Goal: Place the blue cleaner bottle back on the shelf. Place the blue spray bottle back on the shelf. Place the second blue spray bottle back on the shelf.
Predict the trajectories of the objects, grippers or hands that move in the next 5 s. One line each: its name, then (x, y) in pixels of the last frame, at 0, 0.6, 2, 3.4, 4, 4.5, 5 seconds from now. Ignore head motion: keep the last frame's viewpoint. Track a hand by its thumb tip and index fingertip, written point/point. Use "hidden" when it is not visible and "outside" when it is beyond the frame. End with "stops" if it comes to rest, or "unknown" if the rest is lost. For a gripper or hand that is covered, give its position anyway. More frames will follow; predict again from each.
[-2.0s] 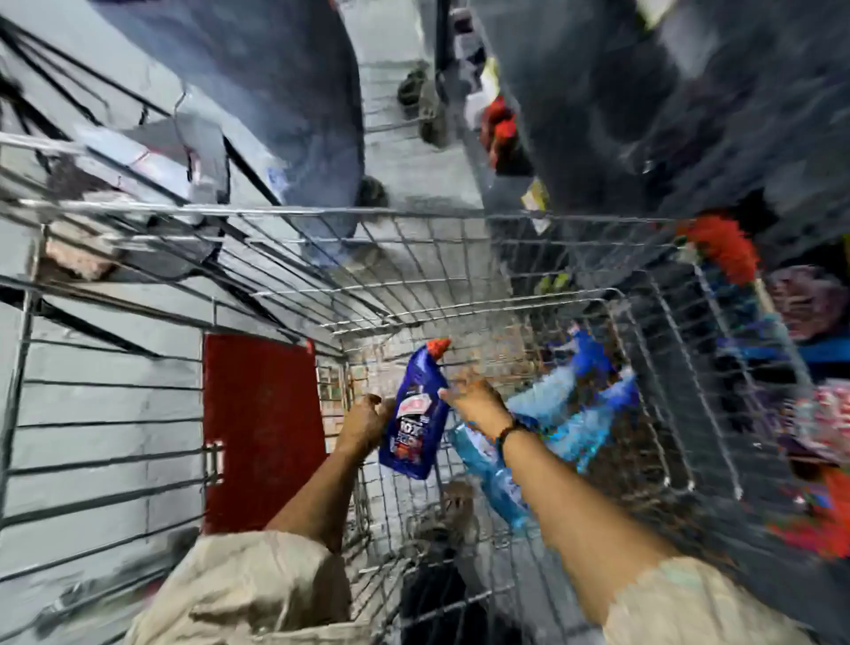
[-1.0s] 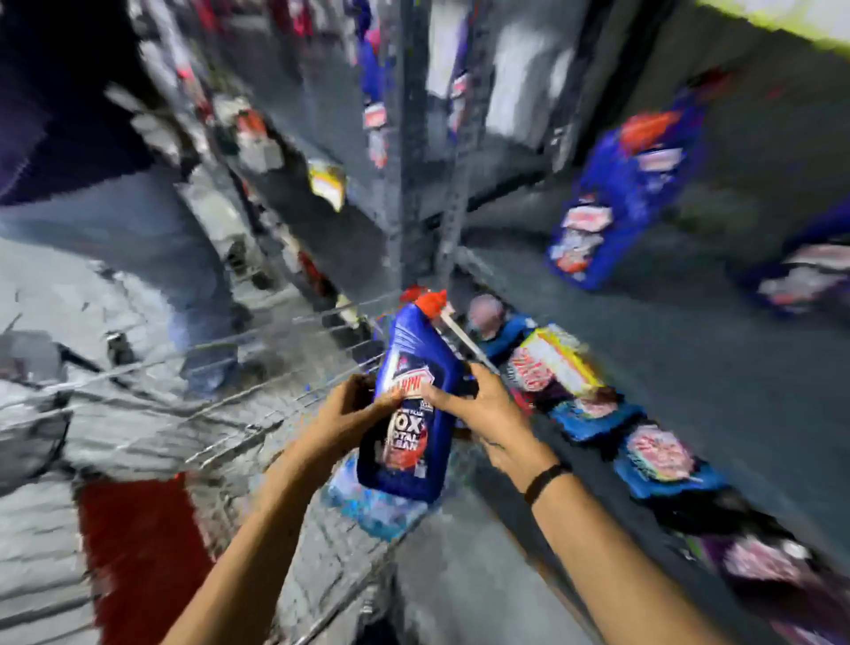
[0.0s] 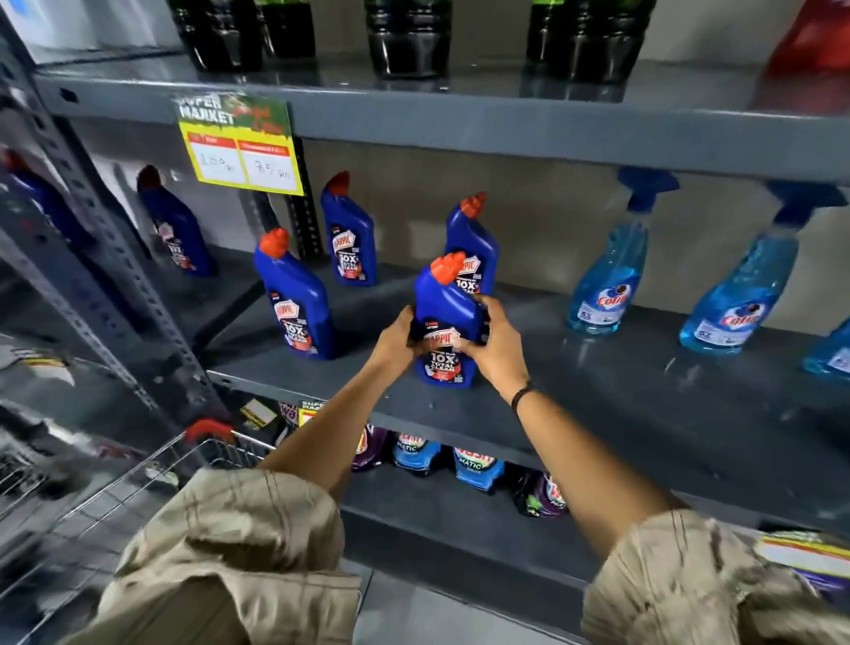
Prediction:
light blue Colin spray bottle: (212, 604) (212, 604) (136, 595) (789, 363) stops
light blue Colin spray bottle: (273, 594) (273, 594) (273, 594) (273, 594) (273, 594) (273, 594) (264, 622)
left hand: (440, 343)/(426, 312) (129, 560)/(141, 565) outside (759, 428)/(728, 383) (608, 400)/(606, 387) (154, 533)/(160, 535) outside
right hand: (450, 342)/(471, 299) (252, 473)/(247, 463) (128, 570)/(147, 549) (789, 373)/(826, 340) (817, 436)/(844, 431) (296, 458)/(290, 448) (262, 583)/(283, 582)

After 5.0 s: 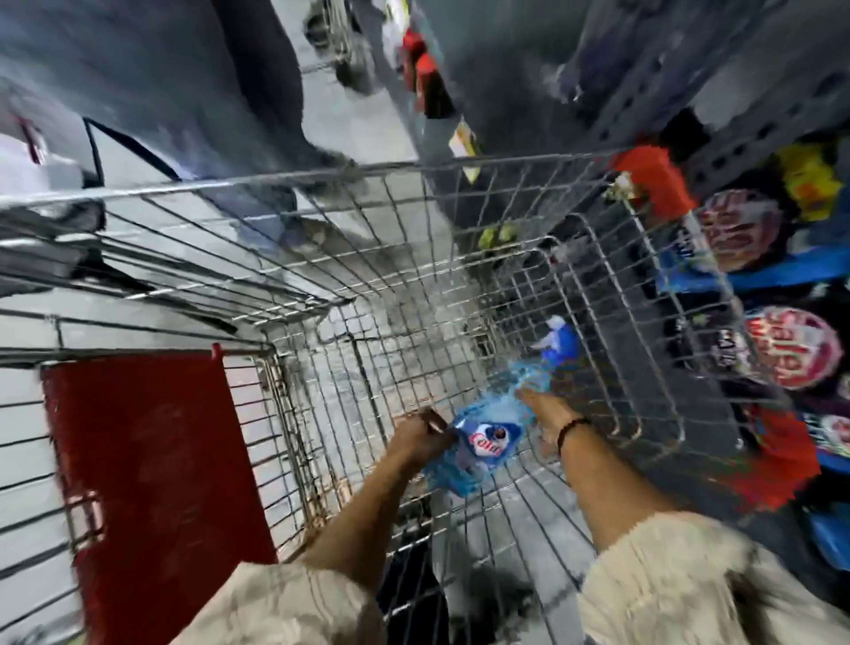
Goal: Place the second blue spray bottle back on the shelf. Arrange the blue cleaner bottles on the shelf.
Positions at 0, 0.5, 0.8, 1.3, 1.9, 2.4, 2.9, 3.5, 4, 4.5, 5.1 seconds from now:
light blue Colin spray bottle: (494, 426) (511, 430) (702, 596) hidden hidden hidden hidden hidden hidden hidden hidden
left hand: (458, 433)/(445, 432) (500, 456)/(473, 459) outside/(608, 597) unknown
right hand: (515, 392)/(523, 399) (509, 388)/(510, 390) (694, 455)/(672, 452) unknown

